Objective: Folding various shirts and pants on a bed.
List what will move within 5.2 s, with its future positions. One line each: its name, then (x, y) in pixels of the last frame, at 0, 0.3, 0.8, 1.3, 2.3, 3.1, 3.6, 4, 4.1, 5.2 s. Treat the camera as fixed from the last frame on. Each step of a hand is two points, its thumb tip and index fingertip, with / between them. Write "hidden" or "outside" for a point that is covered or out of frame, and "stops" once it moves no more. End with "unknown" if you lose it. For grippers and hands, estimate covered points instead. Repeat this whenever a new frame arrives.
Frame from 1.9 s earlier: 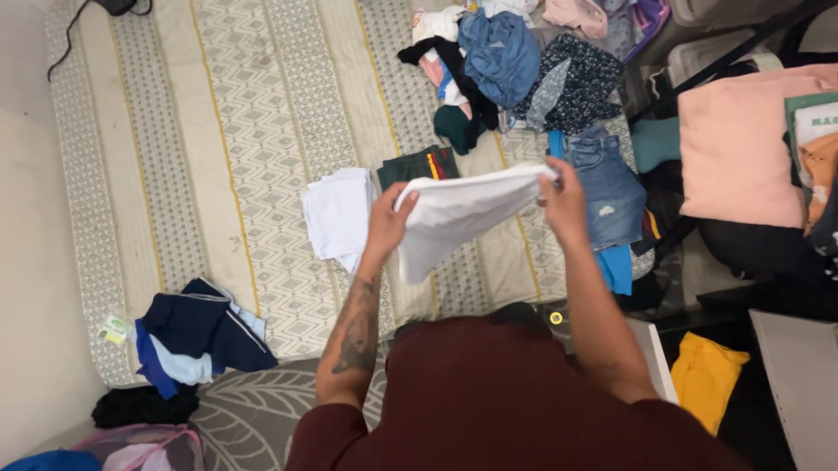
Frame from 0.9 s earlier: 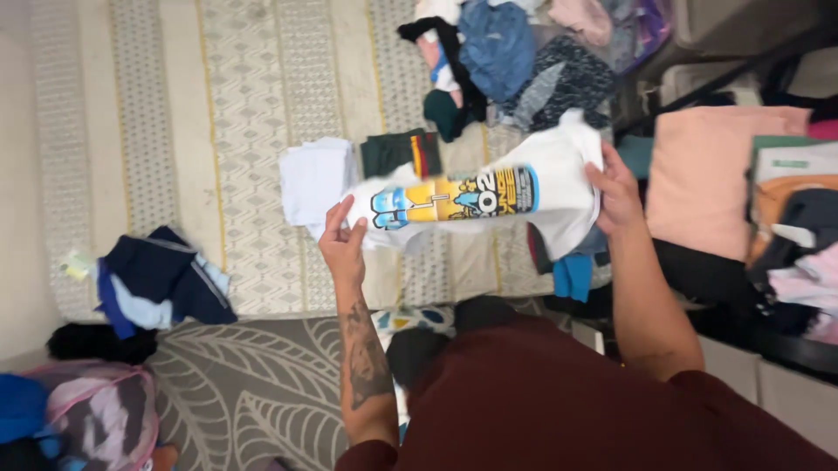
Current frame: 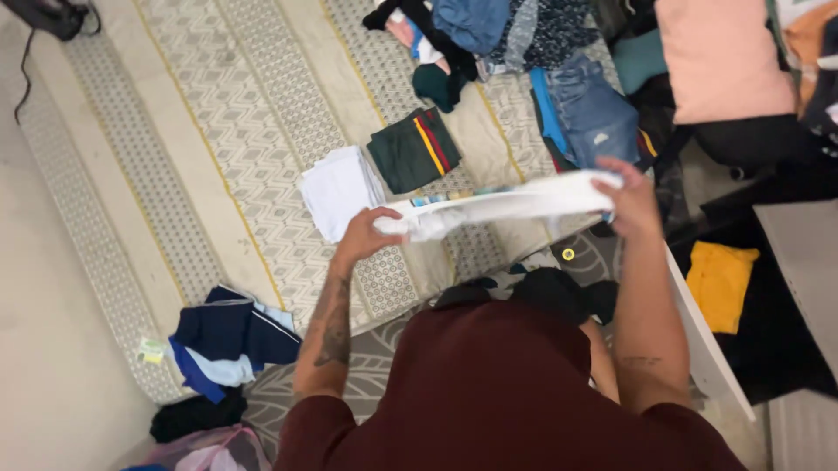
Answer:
white T-shirt with colorful 2024 print: (498, 207) (513, 169) (488, 204) (516, 203) (496, 178) (486, 136) (458, 104) (459, 147) (459, 148) (452, 140)
left hand: (401, 241)/(398, 218) (385, 212)/(392, 196) (371, 225)/(373, 224) (422, 289)/(431, 280) (406, 234)/(391, 225) (374, 160)/(346, 152) (386, 209)/(389, 192) (401, 233)/(408, 222) (402, 236)/(409, 226) (390, 196)/(380, 192)
right hand: (592, 184)/(600, 162) (626, 175)/(629, 157) (592, 151)/(587, 138) (615, 190)/(613, 169) (612, 161)/(613, 143) (599, 74)/(600, 65) (549, 149)/(549, 130) (552, 185)/(543, 177) (553, 185)/(546, 178) (532, 144)/(529, 137)

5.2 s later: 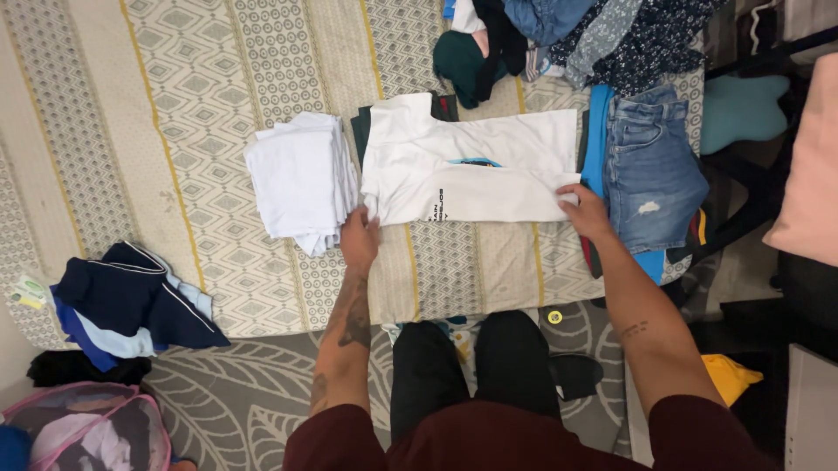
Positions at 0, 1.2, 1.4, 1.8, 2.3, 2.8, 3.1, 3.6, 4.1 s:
white T-shirt with colorful 2024 print: (469, 170) (470, 184) (475, 181) (474, 186) (470, 183) (468, 193) (470, 211) (472, 209) (479, 205)
left hand: (377, 219)/(366, 211) (387, 223)/(377, 205) (395, 189)/(380, 177) (385, 221)/(387, 222) (384, 163)/(369, 149) (378, 179)/(378, 170) (378, 236)/(380, 223) (392, 212)/(386, 209) (392, 210)/(366, 203)
right hand: (560, 202)/(559, 191) (530, 208)/(531, 193) (446, 204)/(447, 180) (441, 222)/(437, 215) (538, 137)/(544, 114) (548, 153)/(547, 149) (549, 207)/(554, 196) (551, 181)/(571, 170) (568, 178)/(589, 153)

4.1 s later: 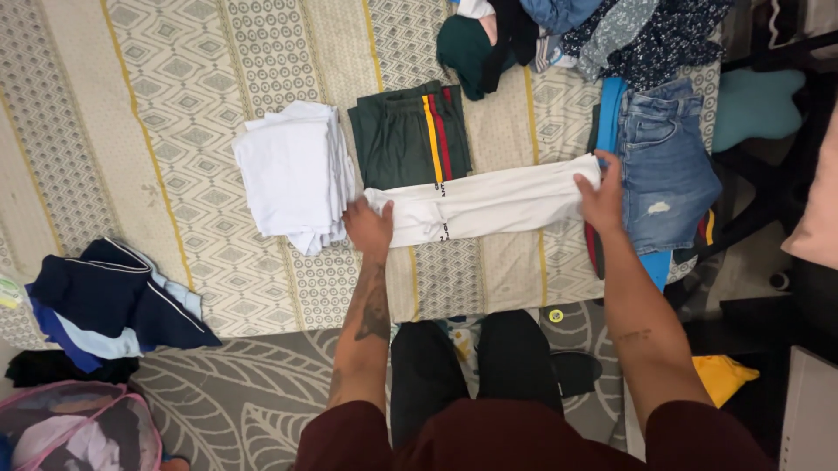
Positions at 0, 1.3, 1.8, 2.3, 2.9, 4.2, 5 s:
white T-shirt with colorful 2024 print: (482, 203) (430, 222) (371, 182) (306, 177) (307, 186) (287, 180) (287, 180)
white T-shirt with blue sleeves: (474, 8) (474, 8) (474, 8) (474, 8) (474, 8) (474, 8) (477, 47)
left hand: (391, 205)/(364, 198) (406, 219)/(387, 217) (359, 180)/(340, 167) (312, 224)/(317, 228) (316, 229)/(319, 230) (467, 96)/(463, 95) (437, 109)/(431, 99)
right hand: (574, 176)/(597, 152) (462, 228)/(467, 221) (504, 242)/(507, 244) (501, 248)/(503, 250) (495, 253)/(506, 254) (510, 213)/(523, 190) (513, 207)/(529, 185)

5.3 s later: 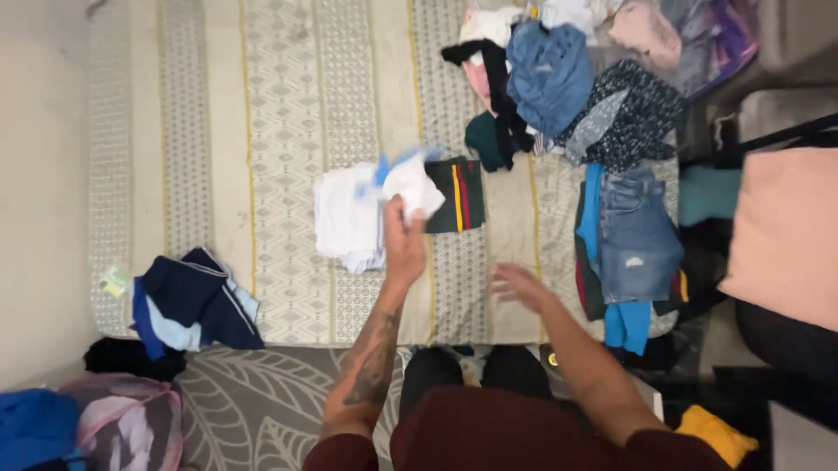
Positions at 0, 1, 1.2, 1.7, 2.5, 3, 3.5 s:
white T-shirt with blue sleeves: (409, 183) (479, 304) (476, 318) (441, 250) (452, 267) (507, 299) (490, 260)
left hand: (418, 211)/(415, 202) (347, 256)/(329, 239) (384, 277)/(381, 257) (330, 267)/(332, 250) (389, 289)/(355, 264) (440, 292)/(447, 282) (395, 273)/(394, 266)
right hand: (493, 278)/(496, 267) (613, 327)/(586, 296) (580, 325)/(548, 297) (567, 266)/(571, 254) (540, 292)/(554, 276) (552, 300)/(551, 280) (568, 293)/(583, 266)

